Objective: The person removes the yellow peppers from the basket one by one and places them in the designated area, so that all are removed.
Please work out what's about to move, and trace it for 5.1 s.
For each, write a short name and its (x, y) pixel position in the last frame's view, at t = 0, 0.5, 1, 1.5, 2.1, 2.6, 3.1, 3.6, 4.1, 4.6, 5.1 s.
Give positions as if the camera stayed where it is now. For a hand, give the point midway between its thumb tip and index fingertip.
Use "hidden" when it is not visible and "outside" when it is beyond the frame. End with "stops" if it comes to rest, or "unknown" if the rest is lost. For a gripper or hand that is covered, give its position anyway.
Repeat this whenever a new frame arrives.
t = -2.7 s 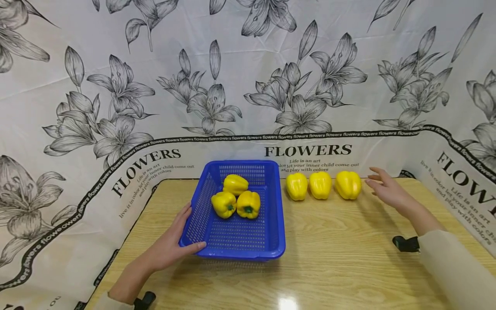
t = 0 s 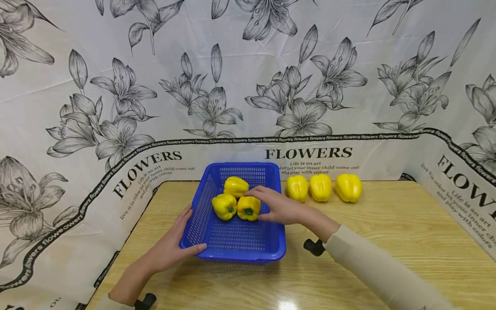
yellow bell pepper: (249, 208) (248, 208) (249, 215) (245, 216) (243, 200) (248, 190) (262, 192) (277, 190) (290, 191) (296, 206) (302, 215)
right hand: (258, 205) (257, 206) (256, 210) (251, 214) (252, 198) (257, 186) (271, 184) (286, 181) (298, 184) (304, 198) (309, 206)

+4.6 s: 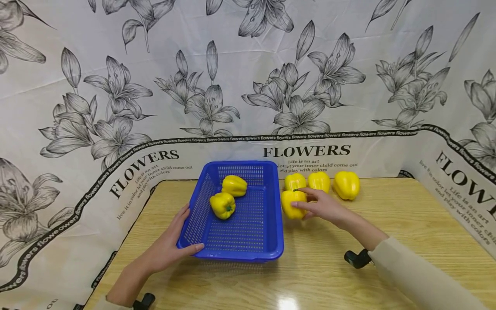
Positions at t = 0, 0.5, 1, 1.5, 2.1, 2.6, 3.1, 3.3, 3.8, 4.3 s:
yellow bell pepper: (294, 205) (299, 214) stops
right hand: (302, 196) (307, 204) (309, 203) (308, 203) (318, 204) (314, 200) (294, 191) (279, 191) (241, 180) (234, 177)

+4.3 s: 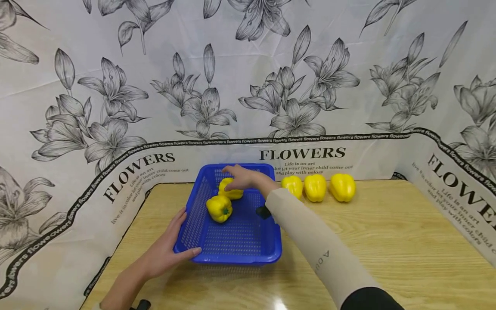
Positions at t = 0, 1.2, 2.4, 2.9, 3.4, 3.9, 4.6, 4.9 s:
yellow bell pepper: (230, 189) (232, 190) (236, 179) (245, 179) (256, 184) (274, 186) (300, 190) (310, 191)
right hand: (231, 180) (235, 182) (248, 173) (256, 172) (268, 175) (286, 180) (312, 181) (320, 184)

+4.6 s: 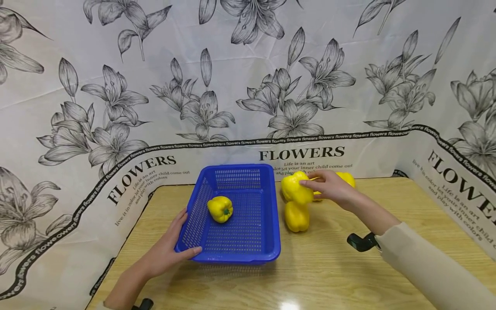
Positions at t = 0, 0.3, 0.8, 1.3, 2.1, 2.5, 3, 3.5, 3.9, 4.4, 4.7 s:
yellow bell pepper: (298, 189) (308, 190) (316, 197) (321, 208) (324, 213) stops
right hand: (310, 180) (318, 183) (329, 186) (334, 197) (338, 201) (339, 201) (342, 195) (340, 188) (325, 183) (297, 182) (270, 183)

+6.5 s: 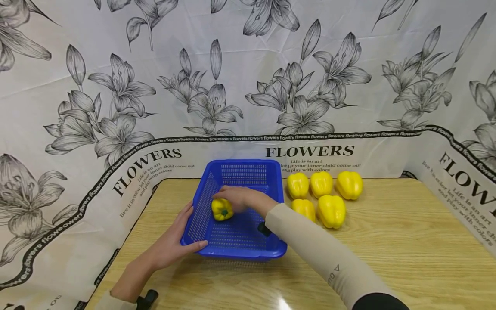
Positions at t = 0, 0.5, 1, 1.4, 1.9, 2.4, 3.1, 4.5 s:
yellow bell pepper: (222, 208) (222, 208) (223, 208) (219, 208) (218, 196) (241, 186) (272, 191) (354, 189)
right hand: (230, 203) (230, 206) (228, 206) (224, 202) (230, 187) (250, 174) (280, 178) (364, 177)

